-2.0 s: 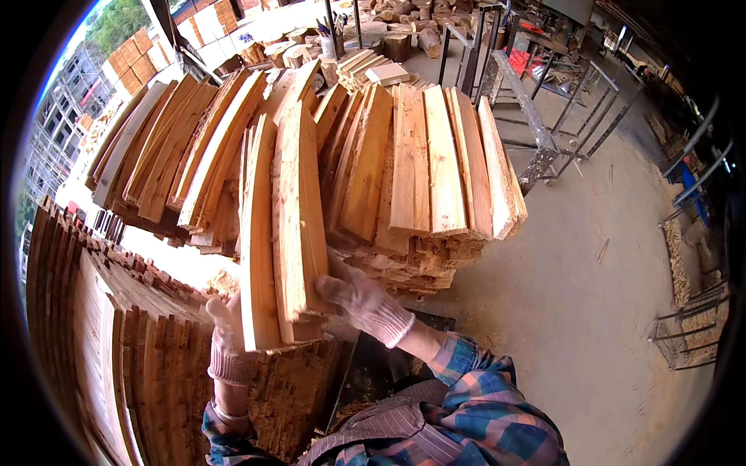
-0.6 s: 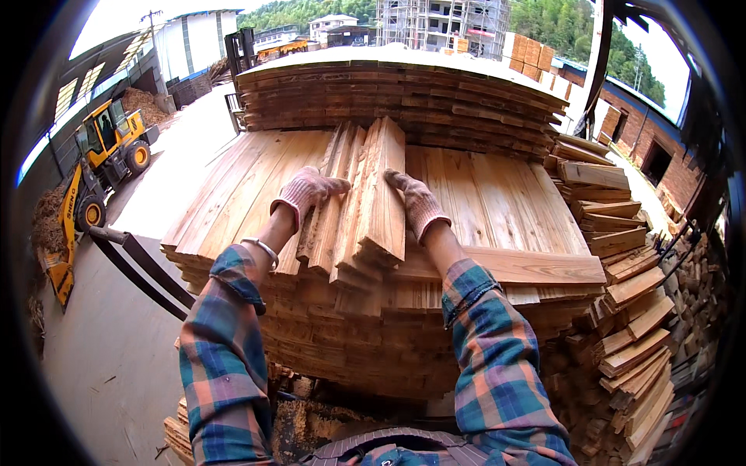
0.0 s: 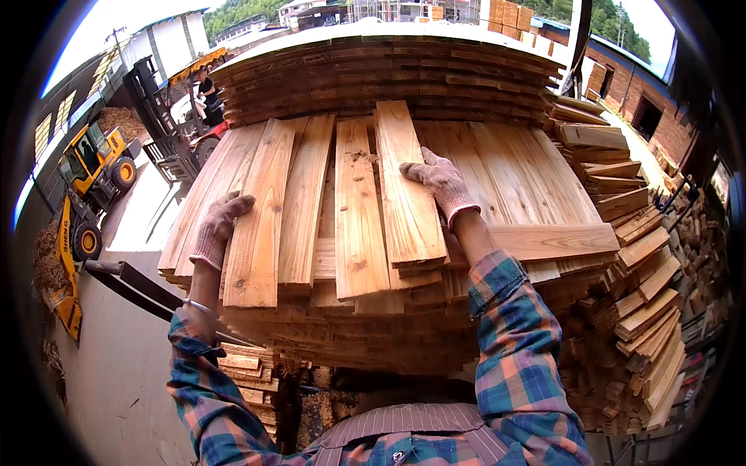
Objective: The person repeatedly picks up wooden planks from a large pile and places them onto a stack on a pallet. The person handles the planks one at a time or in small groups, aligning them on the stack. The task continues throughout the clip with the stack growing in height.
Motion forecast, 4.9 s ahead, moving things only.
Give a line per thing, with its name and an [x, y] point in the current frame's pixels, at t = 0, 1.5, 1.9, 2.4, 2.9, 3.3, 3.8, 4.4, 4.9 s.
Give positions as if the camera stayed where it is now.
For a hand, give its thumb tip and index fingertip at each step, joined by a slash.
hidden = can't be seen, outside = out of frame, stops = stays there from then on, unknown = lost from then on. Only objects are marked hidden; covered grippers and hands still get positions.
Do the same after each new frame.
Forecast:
bundle of wooden planks: [373, 198] hidden hidden hidden [372, 183] [372, 183] [379, 182] [382, 183] [381, 188]
wooden plank: [664, 364] [664, 364] [664, 365] [667, 364] [625, 384] [518, 176] [490, 148] [471, 133] [468, 133]
wooden plank: hidden hidden hidden hidden [630, 392] [519, 191] [496, 224] [496, 224] [550, 164]
left hand: [246, 201]/[248, 200] [624, 382]/[630, 362] [648, 380]/[650, 362] [654, 378]/[652, 367] [564, 425]/[571, 404] [377, 181]/[338, 142] [373, 203]/[350, 173] [367, 199]/[349, 174] [313, 184]/[273, 149]
right hand: [407, 176]/[396, 168] [630, 413]/[639, 414] [636, 399]/[632, 393] [633, 410]/[621, 404] [637, 395]/[632, 367] [572, 270]/[574, 199] [520, 173]/[498, 140] [494, 161]/[480, 134] [547, 194]/[545, 149]

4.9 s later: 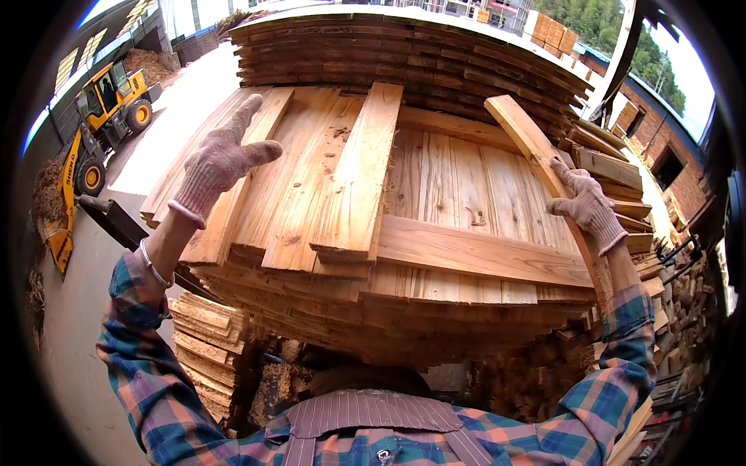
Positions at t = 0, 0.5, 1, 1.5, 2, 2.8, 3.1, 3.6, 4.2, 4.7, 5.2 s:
bundle of wooden planks: [361, 169] [360, 171] [472, 190] [510, 202] [517, 202] [503, 193] [487, 194] stops
wooden plank: [554, 181] [561, 219] [561, 219] [561, 219] [561, 219] [561, 219] [561, 219] [561, 219] [561, 219] [561, 219] [590, 220]
bundle of wooden planks: [633, 295] [633, 295] [633, 295] [633, 295] [633, 295] [633, 295] [630, 285] [640, 305] [543, 207] [399, 187] [400, 190]
left hand: [288, 153]/[260, 112] [245, 183]/[236, 134] [249, 155]/[238, 120] [458, 183]/[425, 138] [417, 169]/[400, 134] [424, 160]/[422, 141] [412, 162]/[407, 145] [419, 168]/[419, 148] [346, 123]/[343, 94] [196, 153]/[187, 146] [192, 154]/[186, 148]
right hand: [543, 211]/[552, 163] [334, 157]/[380, 113] [443, 177]/[481, 135] [498, 192]/[529, 155] [512, 183]/[521, 177] [529, 194]/[529, 193] [616, 269]/[623, 284] [645, 322]/[637, 314] [558, 330]/[582, 300] [438, 239]/[453, 242] [562, 223]/[579, 212]

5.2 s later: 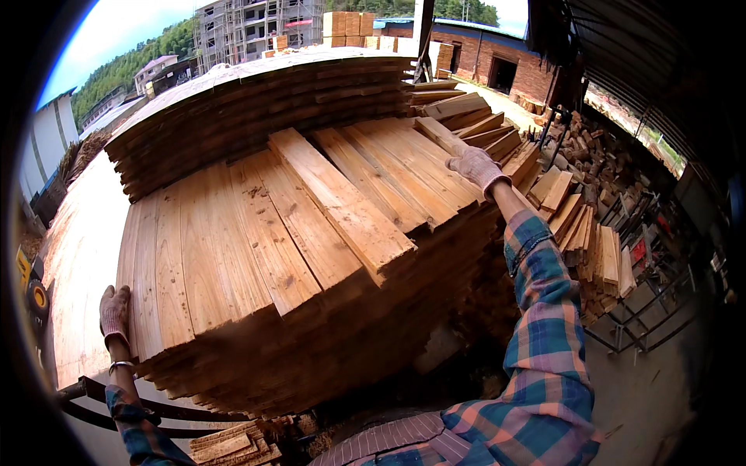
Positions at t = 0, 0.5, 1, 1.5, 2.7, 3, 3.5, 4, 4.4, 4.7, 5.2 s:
wooden plank: [466, 151] [482, 168] [463, 160] [478, 154] hidden hidden hidden hidden hidden hidden hidden
bundle of wooden planks: [340, 198] [340, 198] [340, 198] [343, 199] [171, 308] [179, 298] [428, 122] [456, 150] [375, 162] [387, 262] [436, 129]
wooden plank: hidden hidden hidden hidden [194, 189] [259, 168] stops
left hand: [128, 285]/[118, 285] [117, 300]/[121, 308] [123, 272]/[110, 269] [339, 191]/[301, 171] [127, 302]/[141, 292] [117, 297]/[131, 282] [302, 182]/[272, 157] [297, 233]/[271, 198] [299, 260]/[298, 243] [313, 356]/[309, 352] [285, 310]/[273, 295]
right hand: [449, 163]/[456, 150] [422, 157]/[430, 152] [458, 163]/[469, 147] [468, 163]/[469, 138] [227, 191]/[217, 173] [166, 319]/[158, 267] [425, 144]/[421, 110] [449, 151]/[447, 138] [476, 215]/[464, 174] [411, 262]/[424, 224] [476, 199]/[473, 155]

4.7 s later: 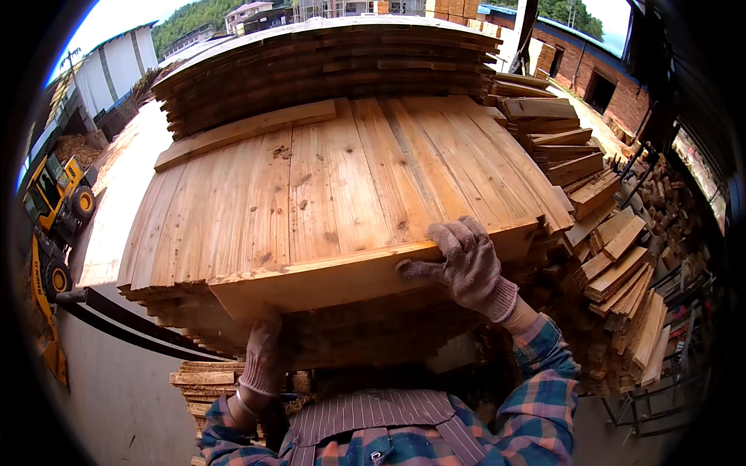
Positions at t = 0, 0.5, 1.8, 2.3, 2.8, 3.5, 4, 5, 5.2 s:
bundle of wooden planks: [379, 270] [489, 123] [541, 171] [541, 171] [541, 171] [541, 171] [541, 171] hidden hidden
wooden plank: hidden hidden hidden hidden [626, 275] [631, 273] [566, 299] [161, 259] [168, 249]
wooden plank: hidden hidden hidden hidden hidden hidden [550, 303] [192, 229] [201, 225]
left hand: [286, 335]/[287, 329] [219, 299]/[236, 274] [318, 218]/[312, 186] [365, 289]/[377, 248] [595, 308]/[591, 275] [587, 291]/[587, 278] [489, 376]/[496, 346] [228, 345]/[212, 316] [198, 300]/[171, 267]
right hand: [414, 276]/[440, 237] [521, 222]/[532, 165] [522, 210]/[531, 190] [518, 224]/[529, 210] [524, 394]/[523, 385] [552, 359]/[551, 345] [530, 337]/[534, 318] [222, 265]/[198, 213] [214, 254]/[206, 201]

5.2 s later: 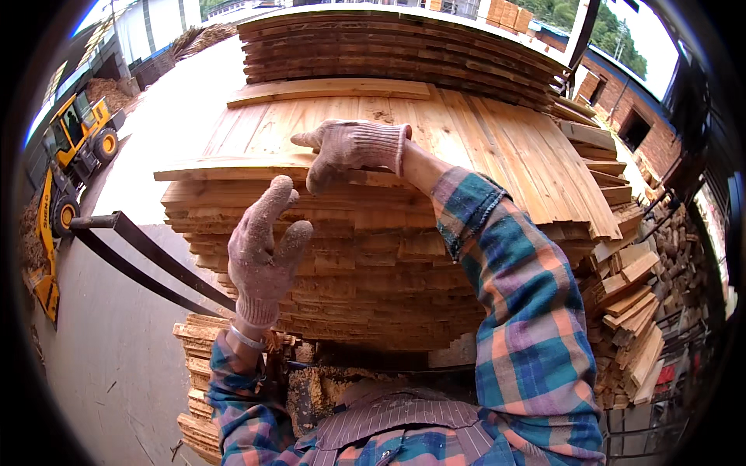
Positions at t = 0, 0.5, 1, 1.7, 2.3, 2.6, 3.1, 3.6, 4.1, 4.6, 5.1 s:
wooden plank: [280, 170] [338, 185] [330, 185] [329, 193] stops
wooden plank: [291, 163] [518, 195] [522, 201] [519, 184] stops
wooden plank: hidden hidden hidden hidden [638, 304] [640, 300] [604, 321] [573, 221] [313, 130] [335, 109] [340, 107]
wooden plank: hidden hidden hidden hidden [638, 312] [638, 306] [603, 327] [582, 217] [522, 99] [504, 107] [495, 106]
left hand: [307, 231]/[281, 189] [351, 217]/[332, 159] [343, 203]/[314, 159] [449, 288]/[454, 245] [601, 340]/[612, 308] [608, 314]/[608, 293] [559, 366]/[558, 337] [596, 276]/[563, 221] [310, 135]/[292, 124] [285, 134]/[270, 127] [279, 132]/[269, 120]
right hand: [324, 190]/[312, 138] [577, 233]/[560, 186] [563, 228]/[548, 188] [535, 316]/[551, 285] [613, 370]/[632, 361] [619, 355]/[632, 347] [597, 332]/[581, 323] [597, 204]/[588, 166] [540, 133]/[523, 92] [521, 124]/[494, 98] [497, 108]/[475, 96]

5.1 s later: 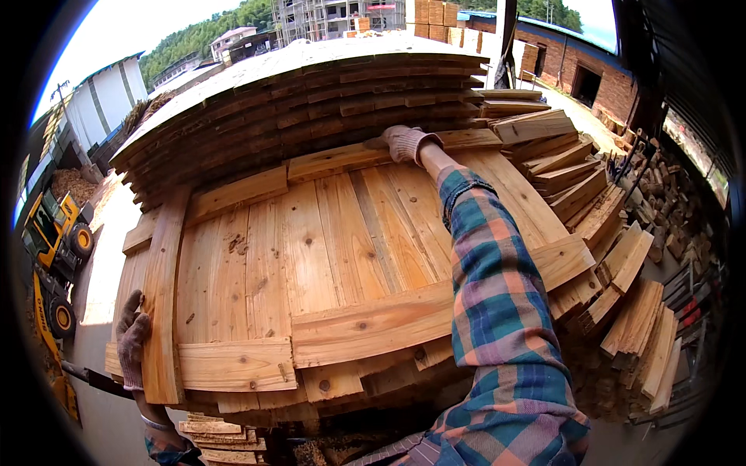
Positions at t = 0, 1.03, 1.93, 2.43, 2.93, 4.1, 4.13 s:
wooden plank: [437, 310] [461, 269] [444, 263] [460, 274] stops
wooden plank: [163, 291] [114, 297] hidden hidden hidden hidden hidden
bundle of wooden planks: [638, 323] [638, 323] [638, 323] [638, 323] [640, 324] [620, 381] [619, 383]
left hand: [142, 319]/[139, 297] [131, 314]/[108, 291] unknown
right hand: [393, 152]/[364, 146] [429, 296]/[419, 263] [374, 304]/[385, 261] [499, 384]/[513, 359] [615, 363]/[637, 344] [622, 408]/[607, 395] [619, 411]/[605, 398]

